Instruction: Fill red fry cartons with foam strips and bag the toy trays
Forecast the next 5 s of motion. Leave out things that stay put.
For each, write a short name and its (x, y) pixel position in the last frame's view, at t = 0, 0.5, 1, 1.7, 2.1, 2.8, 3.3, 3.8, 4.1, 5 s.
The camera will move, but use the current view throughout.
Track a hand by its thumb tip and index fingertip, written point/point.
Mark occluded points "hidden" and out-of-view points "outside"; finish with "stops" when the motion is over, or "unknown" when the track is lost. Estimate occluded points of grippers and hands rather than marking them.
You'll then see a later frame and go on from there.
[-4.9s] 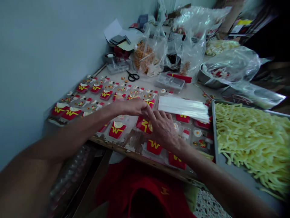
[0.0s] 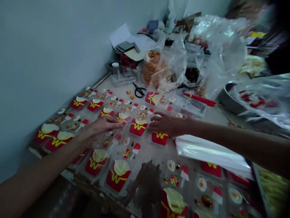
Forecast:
clear toy tray with red fry carton: (162, 128) (172, 117) (163, 130) (161, 134) (160, 142) (150, 147) (140, 145) (142, 146) (142, 147) (135, 136)
clear plastic sleeve bag: (100, 148) (110, 157) (105, 152) (113, 158) (111, 150) (116, 146) (117, 138) (126, 140) (130, 143) (135, 135)
left hand: (123, 126)/(121, 127) (134, 139)/(124, 136) (137, 128)/(134, 121) (137, 138)/(138, 133) (135, 138)/(136, 134) (137, 138)/(141, 125) (124, 139)/(122, 132) (129, 138)/(130, 137) (130, 145)/(132, 145) (151, 147)/(153, 147)
right hand: (168, 135)/(148, 133) (165, 124)/(161, 98) (157, 138)/(152, 113) (154, 144)/(151, 119) (157, 154)/(146, 130) (143, 160)/(138, 134) (124, 158)/(133, 140) (129, 157)/(134, 139) (127, 156)/(135, 130) (151, 146)/(153, 152)

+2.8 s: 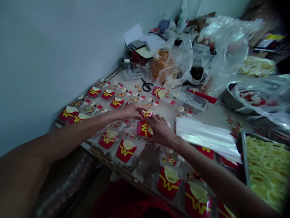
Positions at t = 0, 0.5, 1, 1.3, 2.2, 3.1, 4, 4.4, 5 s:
clear toy tray with red fry carton: (153, 130) (145, 130) (146, 130) (146, 130) (141, 118) (177, 88) stops
clear toy tray with red fry carton: (149, 108) (149, 108) (149, 108) (149, 108) (149, 108) (149, 108) (148, 111) (155, 113) (166, 104)
clear plastic sleeve bag: (125, 127) (125, 123) (132, 124) (135, 126) (140, 118) (177, 89) stops
clear plastic sleeve bag: hidden hidden hidden hidden hidden hidden (90, 133) (95, 128) (108, 132)
left hand: (144, 120)/(147, 112) (133, 122)/(131, 117) (137, 120)/(137, 120) (138, 125)/(139, 126) (155, 126)/(157, 127) (220, 135)/(214, 125) (109, 107)/(108, 108) (117, 106)/(115, 110) (129, 112)/(127, 114)
right hand: (147, 139)/(144, 118) (132, 136)/(139, 123) (136, 134)/(141, 121) (135, 133)/(143, 113) (155, 125)/(156, 130) (208, 90)/(203, 93) (155, 118)/(139, 112) (156, 122)/(141, 111) (155, 113)/(153, 90)

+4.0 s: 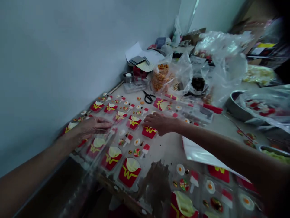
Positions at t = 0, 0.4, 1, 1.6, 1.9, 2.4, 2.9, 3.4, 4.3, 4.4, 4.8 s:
clear toy tray with red fry carton: (153, 125) (160, 127) (171, 118) (171, 127) (165, 129) (159, 141) (158, 143) (145, 149) (148, 150) (149, 150) (147, 148)
clear plastic sleeve bag: (93, 154) (99, 150) (113, 154) (121, 166) (120, 158) (118, 152) (117, 148) (114, 140) (135, 142) (136, 143) (138, 144)
left hand: (113, 124)/(112, 125) (121, 122)/(119, 126) (134, 129)/(132, 131) (145, 138)/(140, 130) (144, 133)/(137, 126) (139, 125)/(134, 129) (144, 131)/(139, 131) (137, 136)/(143, 124) (135, 144)/(135, 145) (134, 144)/(135, 146) (140, 148)/(143, 150)
right hand: (161, 132)/(143, 127) (162, 137)/(145, 125) (161, 129)/(158, 105) (162, 133)/(162, 112) (156, 138)/(158, 116) (151, 149)/(147, 126) (152, 154)/(146, 131) (133, 161)/(138, 142) (147, 171)/(152, 147) (148, 171)/(155, 145) (145, 166)/(152, 141)

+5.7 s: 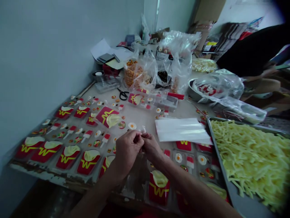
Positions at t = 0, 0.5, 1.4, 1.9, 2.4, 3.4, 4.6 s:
clear toy tray with red fry carton: (120, 122) (140, 115) stops
clear toy tray with red fry carton: (112, 157) (112, 157) (112, 157) (112, 157) (123, 162) (135, 137) (140, 153)
clear plastic sleeve bag: (120, 122) (140, 115) stops
clear plastic sleeve bag: hidden hidden (186, 117) (94, 145) (50, 200) (81, 193) (87, 178)
left hand: (139, 136)/(142, 136) (146, 125)/(148, 111) (197, 115)/(193, 113) (89, 120)/(90, 122) (71, 162)/(73, 163) (107, 165)/(100, 161) (113, 159)/(117, 151)
right hand: (134, 136)/(136, 141) (154, 114)/(159, 114) (213, 120)/(219, 107) (112, 131)/(105, 125) (123, 176)/(101, 168) (126, 148)/(119, 125) (133, 171)/(124, 145)

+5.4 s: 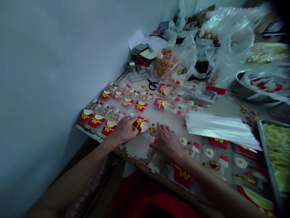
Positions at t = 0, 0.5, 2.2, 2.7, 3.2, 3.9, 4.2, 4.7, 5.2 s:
clear toy tray with red fry carton: (150, 128) (149, 128) hidden (186, 83) stops
clear toy tray with red fry carton: (128, 128) (128, 128) (128, 128) (128, 128) (131, 129) (151, 116) (157, 114) (157, 123) (164, 135)
clear plastic sleeve bag: (131, 123) (139, 124) hidden (186, 83) stops
clear plastic sleeve bag: hidden hidden hidden (253, 104) (179, 130) (98, 158) (105, 158) (111, 154) (117, 148)
left hand: (135, 127)/(139, 119) (135, 121)/(137, 121) (222, 123)/(217, 113) (236, 102)/(226, 105) unknown

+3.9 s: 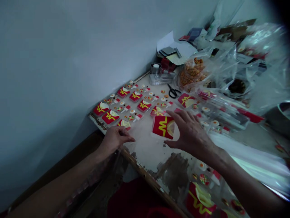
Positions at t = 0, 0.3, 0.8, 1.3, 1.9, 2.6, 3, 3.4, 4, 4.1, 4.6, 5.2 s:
clear toy tray with red fry carton: (173, 129) (180, 128) (178, 138) (181, 153) (168, 146) (169, 142) (171, 142) (170, 138) (172, 148) (192, 138) (207, 120) (215, 118)
clear plastic sleeve bag: (111, 162) (120, 165) (127, 162) (132, 155) (138, 132) (157, 132) (162, 134) (169, 137) (176, 149) (196, 139) (209, 120) (215, 118)
left hand: (135, 138)/(126, 138) (145, 145)/(135, 143) (154, 151)/(148, 142) (161, 146)/(157, 139) (159, 128)/(163, 123) (154, 132)/(155, 128) (160, 135)/(161, 134) (176, 140)/(177, 141) (198, 159)/(197, 161) (213, 148)/(210, 150) (222, 132)/(228, 122) outside
right hand: (166, 139)/(166, 113) (173, 137)/(175, 111) (174, 144)/(173, 120) (177, 163)/(169, 138) (158, 152)/(163, 131) (172, 159)/(179, 144) (171, 160)/(181, 143) (177, 159)/(186, 137) (195, 149)/(189, 156) (215, 144)/(209, 152) outside outside

